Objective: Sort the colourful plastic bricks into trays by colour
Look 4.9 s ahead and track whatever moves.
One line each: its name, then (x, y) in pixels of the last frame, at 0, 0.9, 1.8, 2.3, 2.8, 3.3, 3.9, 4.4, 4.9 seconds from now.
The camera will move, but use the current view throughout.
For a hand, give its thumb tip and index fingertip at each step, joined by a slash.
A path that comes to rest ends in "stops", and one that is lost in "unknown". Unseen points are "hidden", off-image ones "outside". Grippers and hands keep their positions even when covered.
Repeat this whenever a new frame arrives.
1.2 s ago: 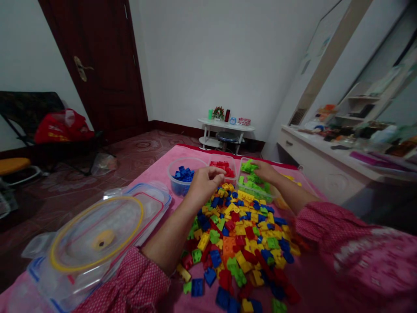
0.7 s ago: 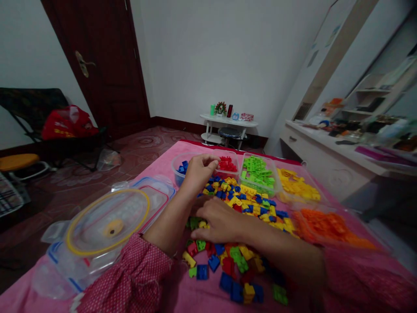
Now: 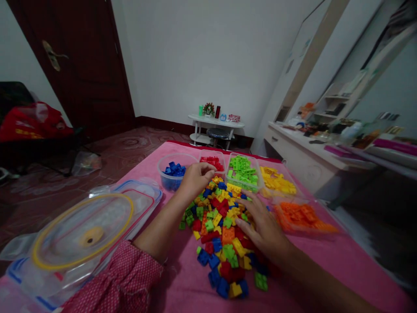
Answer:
pile of mixed-colour bricks: (225, 230) (230, 231) (213, 215) (223, 216) (217, 223) (227, 229) stops
green brick: hidden hidden hidden hidden (209, 203) (227, 186) hidden hidden hidden
left hand: (214, 173)/(217, 172) (218, 177)/(221, 176) (200, 187)/(203, 187) (191, 199)/(194, 199) (206, 187)/(207, 188) (231, 180)/(227, 177) (188, 215)/(189, 206) (205, 182)/(212, 180) (199, 195)/(206, 192)
right hand: (239, 218)/(236, 202) (263, 202)/(255, 197) (219, 229)/(212, 221) (189, 227)/(188, 211) (204, 205)/(203, 195) (220, 189)/(220, 186) (236, 184)/(233, 180) (230, 195)/(219, 184) (224, 200)/(217, 198)

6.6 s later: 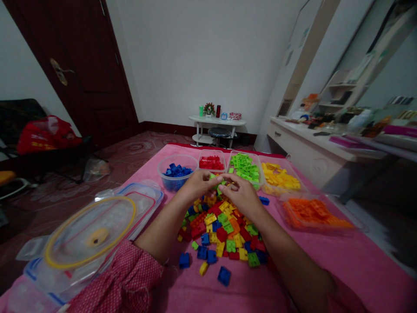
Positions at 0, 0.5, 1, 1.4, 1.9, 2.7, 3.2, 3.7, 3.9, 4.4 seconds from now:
small bunch of green bricks: (225, 183) (232, 178) (246, 171) hidden hidden hidden hidden hidden hidden hidden
flat green brick: (212, 177) (216, 176) (217, 177) (219, 178) (220, 185) hidden hidden hidden hidden hidden
left hand: (225, 177)/(220, 185) (223, 181)/(224, 173) (221, 182)/(223, 173) (226, 181)/(225, 173) (232, 191)/(231, 192) (208, 188)/(213, 185) (207, 186)/(215, 181) (209, 191)/(215, 188) (210, 191)/(215, 187) (227, 180)/(221, 190)
right hand: (220, 186)/(218, 178) (234, 175)/(236, 176) (251, 164)/(248, 165) (227, 183)/(225, 175) (225, 197)/(215, 182) (241, 177)/(244, 162) (224, 198)/(214, 196) (222, 200)/(215, 198) (224, 199)/(217, 198) (222, 192)/(217, 181)

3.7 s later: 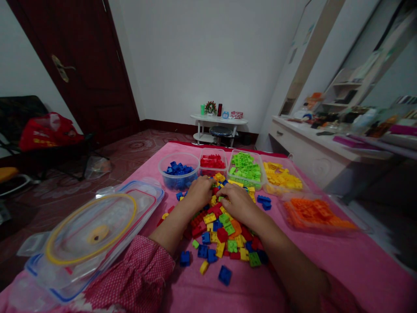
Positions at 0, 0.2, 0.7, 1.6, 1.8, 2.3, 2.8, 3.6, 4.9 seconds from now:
green brick: (229, 228) (229, 228) (229, 228) (230, 225) (231, 222) hidden hidden (231, 186) hidden
left hand: (211, 190)/(216, 187) (212, 190)/(216, 186) (229, 179)/(222, 188) (227, 243)/(232, 221) (227, 234)/(231, 218) (222, 224)/(227, 219) (220, 224)/(224, 218) (237, 184)/(237, 181) (185, 205)/(192, 198)
right hand: (224, 199)/(217, 197) (225, 199)/(219, 197) (224, 191)/(219, 180) (245, 176)/(241, 172) (240, 181)/(235, 177) (236, 188)/(231, 188) (229, 241)/(224, 229) (235, 190)/(228, 188) (237, 185)/(232, 183)

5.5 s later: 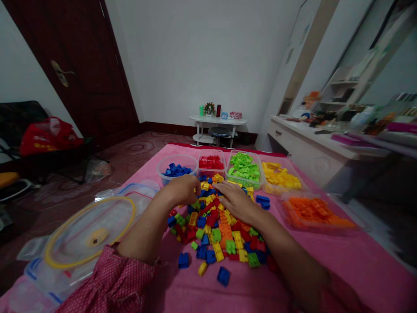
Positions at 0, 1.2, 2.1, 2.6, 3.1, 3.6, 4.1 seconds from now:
small green brick: hidden (217, 187) (218, 185) (210, 195) hidden hidden hidden
left hand: (190, 197)/(199, 196) (212, 188)/(222, 184) (215, 186)/(225, 182) (205, 191)/(214, 192) (211, 192)/(218, 195) (201, 187)/(206, 186) (204, 194)/(208, 193)
right hand: (223, 199)/(213, 186) (240, 195)/(236, 190) (296, 188)/(298, 184) (245, 231)/(240, 219) (229, 222)/(223, 221) (225, 245)/(222, 228) (230, 241)/(227, 221)

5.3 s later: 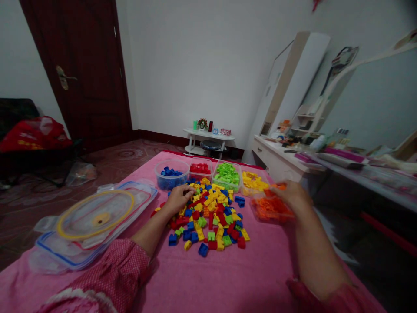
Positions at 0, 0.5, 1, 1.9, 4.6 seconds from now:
orange brick: hidden hidden (207, 206) (216, 205) hidden
right hand: (270, 188)/(277, 185) (220, 201)/(215, 201) (209, 209)/(207, 200) (216, 206)/(212, 203) unknown

